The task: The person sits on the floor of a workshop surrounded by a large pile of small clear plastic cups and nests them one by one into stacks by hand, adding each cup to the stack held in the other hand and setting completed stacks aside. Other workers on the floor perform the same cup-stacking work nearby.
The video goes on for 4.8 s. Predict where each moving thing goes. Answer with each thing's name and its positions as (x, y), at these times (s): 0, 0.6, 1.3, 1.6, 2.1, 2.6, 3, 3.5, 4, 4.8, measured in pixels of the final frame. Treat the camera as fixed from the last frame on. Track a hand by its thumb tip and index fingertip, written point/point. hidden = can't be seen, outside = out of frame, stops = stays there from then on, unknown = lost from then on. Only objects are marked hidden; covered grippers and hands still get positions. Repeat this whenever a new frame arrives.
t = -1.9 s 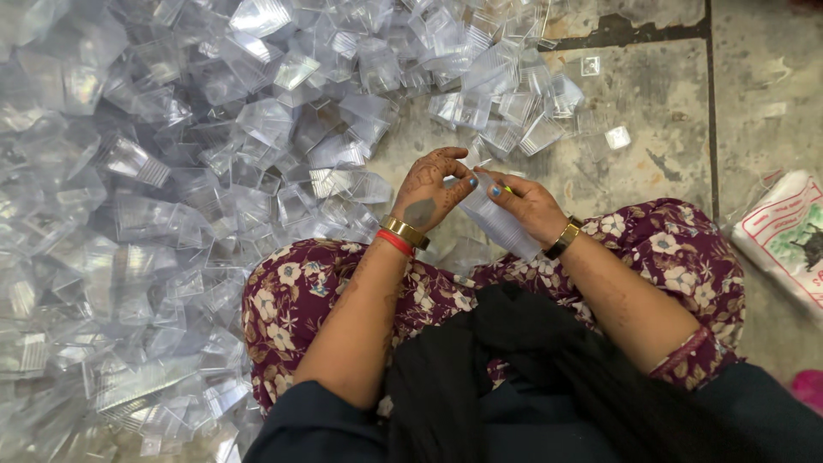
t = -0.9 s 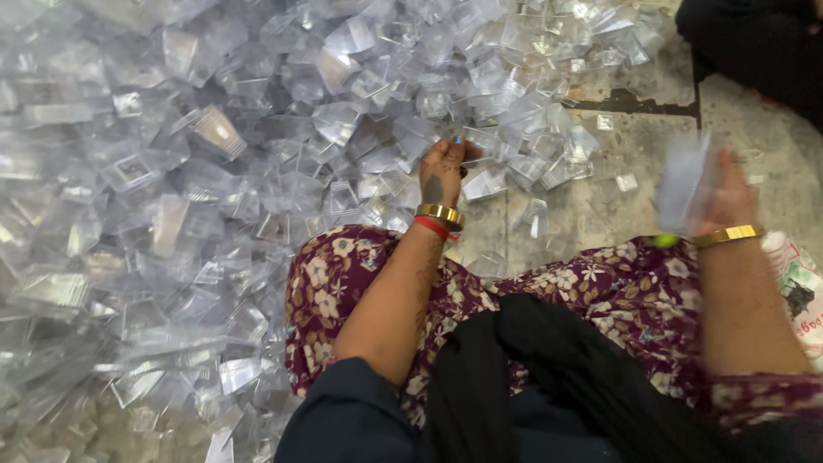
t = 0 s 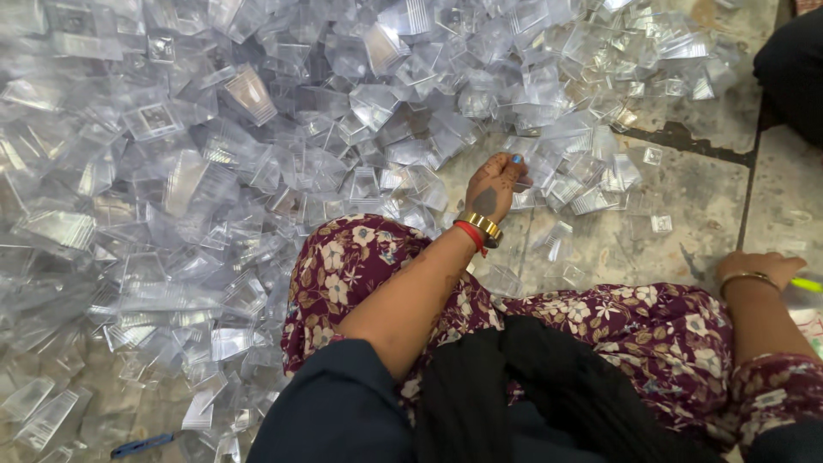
stack of clear plastic cups: (742, 272) (754, 291) stops
neon green utility knife: (805, 284) (576, 244) (556, 248) (574, 269) (581, 272) (578, 220) (586, 212) (579, 226) (573, 235) (597, 202)
stack of clear plastic cups: (521, 167) (561, 241) (543, 246) (549, 237) (560, 239) (552, 195) (568, 182) (583, 179) (562, 177) (569, 184)
small clear plastic cup: hidden hidden hidden hidden (439, 107) (533, 185) hidden hidden hidden hidden
left hand: (518, 157)/(523, 163) (553, 234)/(556, 234) (408, 109)/(366, 67) (401, 104)/(377, 77) (445, 99)/(436, 99) (553, 199)/(525, 187) (557, 172)/(556, 161) (578, 178)/(580, 156) (579, 196)/(565, 153) (571, 220)/(581, 157)
right hand: (731, 251)/(749, 254) (538, 253)/(564, 214) (523, 256)/(541, 226) (537, 237)/(555, 222) (549, 234)/(559, 218) (551, 206)/(541, 172) (563, 183)/(571, 160) (584, 173)/(577, 161) (601, 177)/(575, 160) (568, 226)/(587, 201)

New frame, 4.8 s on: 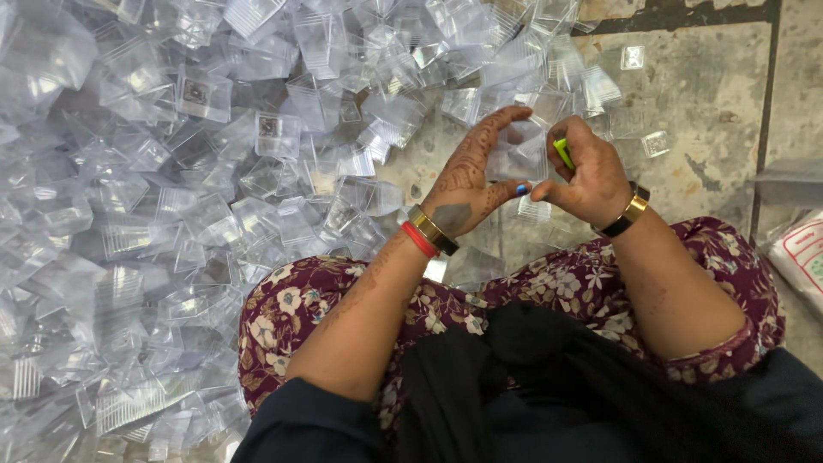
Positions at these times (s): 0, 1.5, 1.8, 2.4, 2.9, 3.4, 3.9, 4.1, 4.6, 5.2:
neon green utility knife: (563, 153) hidden hidden (543, 163) (555, 185) (559, 190) (548, 200) (544, 200) (547, 207) (562, 166)
stack of clear plastic cups: (518, 150) (545, 126) (548, 117) (483, 101) (526, 122) (528, 138) (545, 143) (547, 141) (556, 122) (521, 144)
left hand: (531, 195)/(524, 112) (547, 130)/(553, 77) (539, 117)/(549, 59) (488, 131)/(466, 73) (532, 140)/(508, 106) (509, 129)/(517, 113) (528, 142)/(537, 111) (522, 143)/(532, 117) (535, 153)/(515, 96) (534, 180)/(498, 113)

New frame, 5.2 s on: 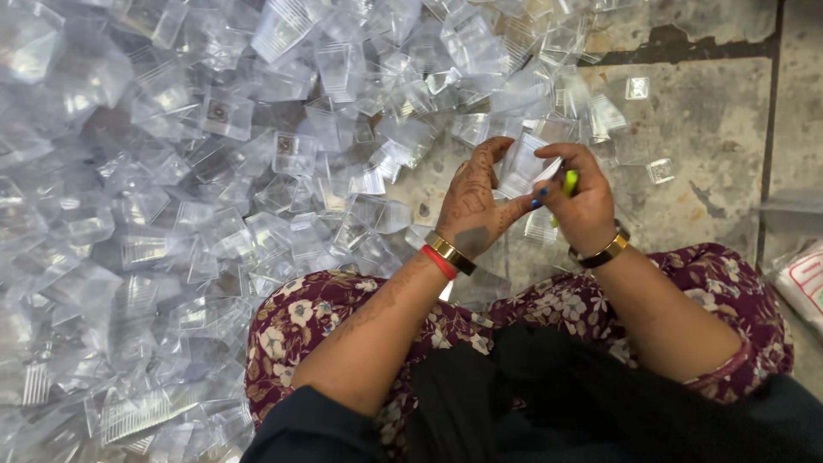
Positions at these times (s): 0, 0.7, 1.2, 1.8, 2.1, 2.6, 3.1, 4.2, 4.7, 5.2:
neon green utility knife: (567, 189) (566, 175) (569, 188) (557, 201) (562, 190) hidden hidden (546, 227) (534, 219) (543, 209)
stack of clear plastic cups: (527, 167) (532, 179) (539, 201) (534, 199) (535, 199) (525, 187) (479, 151) (536, 174) (547, 160) (557, 165)
left hand: (540, 202)/(506, 138) (528, 206)/(526, 146) (533, 226)/(541, 170) (519, 224)/(538, 173) (522, 225)/(539, 172) (523, 209)/(522, 156) (500, 171)/(453, 127) (511, 181)/(505, 168) (427, 168)/(417, 120) (450, 153)/(454, 145)
right hand: (542, 187)/(546, 151) (570, 189)/(554, 174) (558, 241)/(554, 182) (540, 231)/(547, 194) (551, 229)/(553, 178) (536, 208)/(556, 207) (522, 195)/(520, 202) (530, 190)/(535, 141) (589, 142)/(541, 131) (606, 132)/(549, 137)

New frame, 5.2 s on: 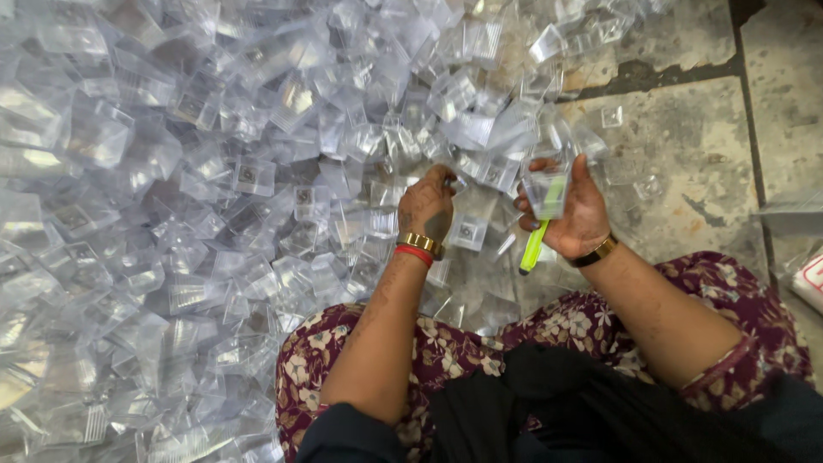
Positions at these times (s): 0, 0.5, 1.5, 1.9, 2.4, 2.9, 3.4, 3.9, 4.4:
neon green utility knife: (539, 231) (561, 210) (557, 218) (529, 213) (539, 241) (535, 210) (554, 213) (538, 205) (538, 208)
stack of clear plastic cups: (545, 190) (575, 177) (568, 185) (518, 225) (549, 210) (523, 236) (526, 212) (519, 227) (515, 229)
small clear plastic cup: hidden hidden (450, 190) (496, 226) hidden hidden hidden hidden hidden
left hand: (449, 189)/(453, 181) (485, 231)/(488, 220) (450, 208)/(447, 205) (485, 226)/(496, 213) (459, 216)/(448, 211) (490, 211)/(498, 204) (467, 221)/(456, 194) (476, 199)/(468, 187) (385, 159)/(379, 137)
right hand: (585, 156)/(535, 167) (624, 141)/(574, 156) (614, 148)/(564, 163) (507, 220)/(502, 191) (587, 156)/(535, 178) (507, 216)/(500, 194) (522, 195)/(521, 180) (509, 211)/(506, 180) (508, 212)/(503, 192)

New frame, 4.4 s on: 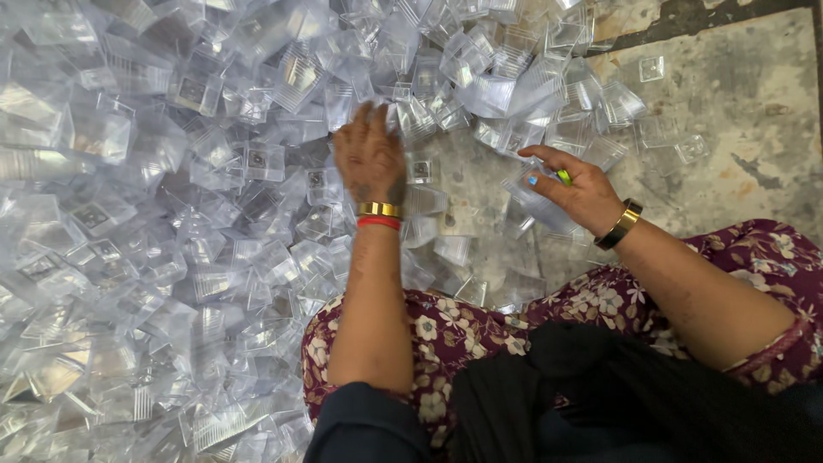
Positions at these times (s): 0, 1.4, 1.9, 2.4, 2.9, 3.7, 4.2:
neon green utility knife: (564, 177) (571, 247) (551, 187) (562, 243) (544, 196) (561, 247) (561, 258)
stack of clear plastic cups: (540, 201) (556, 206) (537, 215) (553, 194) (534, 218) (580, 194) (562, 202)
left hand: (397, 133)/(390, 109) (411, 160)/(411, 152) (501, 183)/(506, 177) (450, 192)/(446, 182) (487, 188)/(496, 185) (503, 174)/(499, 158) (511, 165)/(499, 131)
right hand: (532, 184)/(526, 162) (561, 155)/(542, 166) (528, 188)/(516, 165) (569, 143)/(540, 152) (513, 208)/(504, 167) (603, 141)/(536, 148) (583, 148)/(525, 164)

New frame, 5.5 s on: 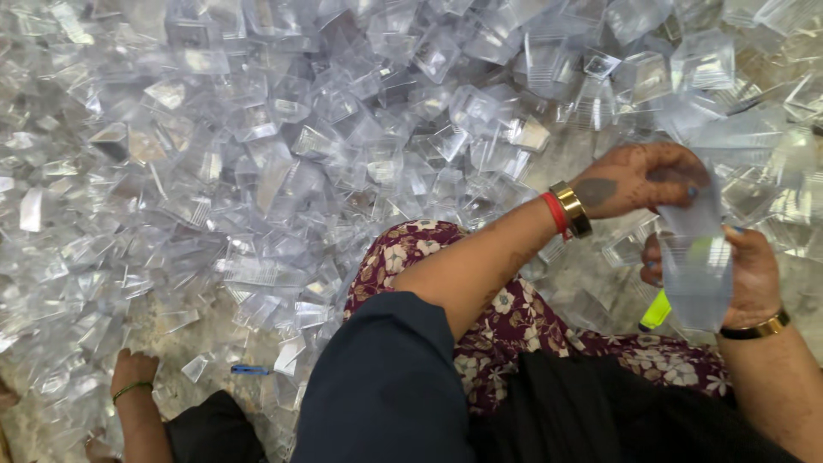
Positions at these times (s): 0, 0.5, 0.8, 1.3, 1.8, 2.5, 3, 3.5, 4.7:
neon green utility knife: (665, 298) (688, 290) (732, 268) (731, 272) (729, 277) (694, 272) (684, 285) (679, 285) (732, 266)
stack of clear plastic cups: (696, 270) (749, 280) outside (748, 256) (711, 252) (701, 192) (719, 191) (662, 196) (683, 266)
large clear plastic cup: (688, 206) (677, 150) hidden hidden hidden hidden hidden hidden hidden
left hand: (687, 197)/(703, 177) (645, 134)/(659, 111) (705, 260)/(717, 173) (723, 320)/(716, 212) (711, 292)/(727, 197) (685, 171)/(660, 125) (690, 170)/(687, 119) (683, 181)/(656, 119) (678, 308)/(716, 225)
right hand: (735, 231)/(673, 223) (805, 235)/(733, 223) outside outside/(805, 241) (775, 261)/(741, 219) (656, 252)/(697, 202) (734, 236)/(703, 207) (729, 220)/(681, 218) (692, 310)/(712, 259)

